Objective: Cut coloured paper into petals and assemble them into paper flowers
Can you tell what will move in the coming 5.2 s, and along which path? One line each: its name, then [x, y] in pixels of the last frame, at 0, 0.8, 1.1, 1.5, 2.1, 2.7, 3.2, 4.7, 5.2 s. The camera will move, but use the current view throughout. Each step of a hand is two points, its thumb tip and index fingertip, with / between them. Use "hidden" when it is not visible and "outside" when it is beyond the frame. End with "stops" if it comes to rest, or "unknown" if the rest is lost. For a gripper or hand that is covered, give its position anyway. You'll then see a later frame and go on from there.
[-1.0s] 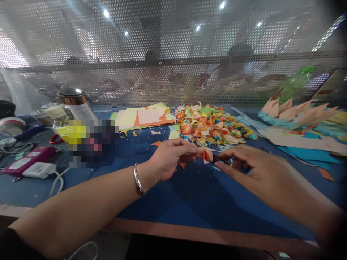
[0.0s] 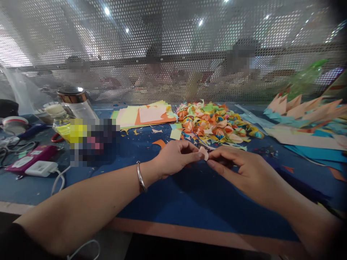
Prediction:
small peach and orange paper flower: [204, 154] [205, 157] [201, 161] [192, 159] stops
orange paper piece: [159, 143] hidden hidden hidden hidden [161, 143] [163, 145] [180, 137] [181, 138]
left hand: [216, 158]/[199, 158] [187, 131]/[188, 138] [185, 143]/[186, 143] [186, 157]/[188, 149] [168, 140]/[169, 137] [164, 148]/[158, 146] [165, 149]/[161, 141] [196, 145]/[192, 142] [198, 146]/[197, 145]
right hand: [206, 161]/[205, 165] [202, 160]/[213, 172] [201, 164]/[211, 174] [206, 160]/[212, 168] [208, 160]/[214, 167] [213, 156]/[219, 162] [212, 157]/[216, 159] [203, 151]/[205, 152] [204, 152]/[205, 153]

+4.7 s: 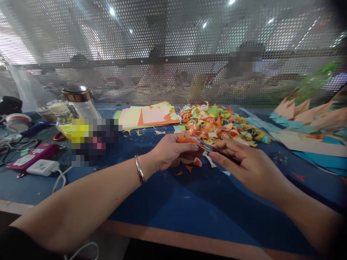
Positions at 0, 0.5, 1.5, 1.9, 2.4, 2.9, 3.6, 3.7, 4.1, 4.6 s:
orange paper piece: [187, 140] [188, 141] [189, 140] [189, 142] [190, 144] [193, 146] [197, 150] stops
left hand: [202, 148]/[198, 145] [204, 150]/[203, 148] [204, 148]/[201, 147] [207, 149]/[205, 150] [210, 153]/[205, 151] [214, 154]/[206, 155] [208, 152]/[204, 155] stops
right hand: [209, 154]/[211, 155] [210, 155]/[210, 157] [212, 155]/[213, 160] [211, 155]/[214, 161] [211, 155]/[215, 162] stops

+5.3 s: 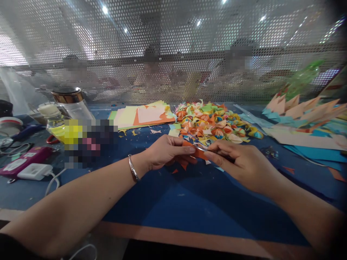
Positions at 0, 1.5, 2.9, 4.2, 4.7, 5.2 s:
orange paper piece: [195, 151] [200, 157] [201, 158] [204, 159] stops
left hand: [202, 152]/[198, 154] [210, 158]/[201, 158] [205, 154]/[195, 155] [207, 157]/[196, 157] [203, 155]/[195, 158] [206, 156]/[195, 158]

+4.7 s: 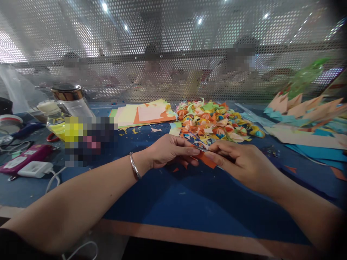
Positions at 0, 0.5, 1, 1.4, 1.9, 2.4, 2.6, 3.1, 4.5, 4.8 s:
dark-handled scissors: [205, 149] [205, 150] [205, 150] [205, 150] [205, 151] [205, 151] [206, 150] [212, 146] [217, 139] [217, 139]
orange paper piece: [205, 159] [206, 159] [206, 160] [206, 161] [206, 162] [205, 165] [196, 161] [162, 145] stops
left hand: [204, 153]/[196, 156] [207, 154]/[197, 156] [204, 154]/[197, 157] [207, 156]/[197, 158] [204, 156]/[197, 159] [211, 161]/[194, 158] [203, 152]/[189, 153] [181, 140]/[182, 140] [198, 156]/[200, 155] [197, 152]/[198, 152]
right hand: [205, 153]/[211, 163] [206, 154]/[211, 163] [205, 154]/[209, 163] [205, 154]/[208, 162] [205, 155]/[209, 163] [205, 155]/[209, 163] [205, 153]/[211, 162] [211, 147]/[217, 156] [210, 143]/[217, 148] [211, 142]/[219, 148]

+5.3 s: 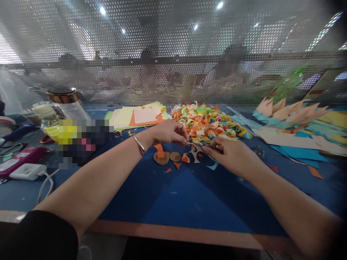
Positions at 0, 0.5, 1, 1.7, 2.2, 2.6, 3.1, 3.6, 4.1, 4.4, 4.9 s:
dark-handled scissors: [210, 147] [214, 148] [210, 155] stops
thin paper sliver: [191, 143] [192, 143] [193, 146] [196, 148] [195, 146] [195, 144] [194, 142] [197, 146] [196, 146] [198, 144] [199, 144]
left hand: [187, 145]/[187, 141] [194, 149]/[194, 143] [186, 146]/[188, 146] [188, 151]/[196, 154] [192, 153]/[193, 152] [194, 152]/[193, 155] [192, 139]/[189, 141] [194, 139]/[189, 133] [194, 140]/[187, 133] [198, 140]/[189, 131] [201, 144]/[191, 132]
right hand: [202, 148]/[212, 153] [205, 149]/[219, 157] [200, 155]/[204, 159] [203, 151]/[200, 156] [203, 149]/[202, 154] [202, 146]/[204, 152] [203, 146]/[203, 150] [202, 149]/[198, 147] [200, 150]/[196, 150] [200, 148]/[198, 150] [199, 145]/[200, 147]

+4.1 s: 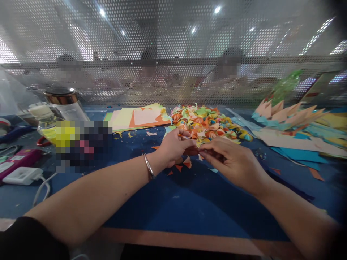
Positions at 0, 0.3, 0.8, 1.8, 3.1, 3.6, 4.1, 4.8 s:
thin paper sliver: [198, 148] [199, 146] [201, 146] [204, 145] stops
left hand: [196, 142]/[188, 135] [200, 142]/[190, 133] [203, 146]/[193, 134] [207, 151]/[199, 137] [205, 152]/[199, 138] [204, 148]/[197, 137] [206, 147]/[198, 139] [208, 150]/[201, 140]
right hand: [202, 153]/[198, 152] [203, 151]/[200, 152] [202, 147]/[202, 149] [203, 145]/[206, 145] [205, 143]/[205, 150] [207, 142]/[207, 149] stops

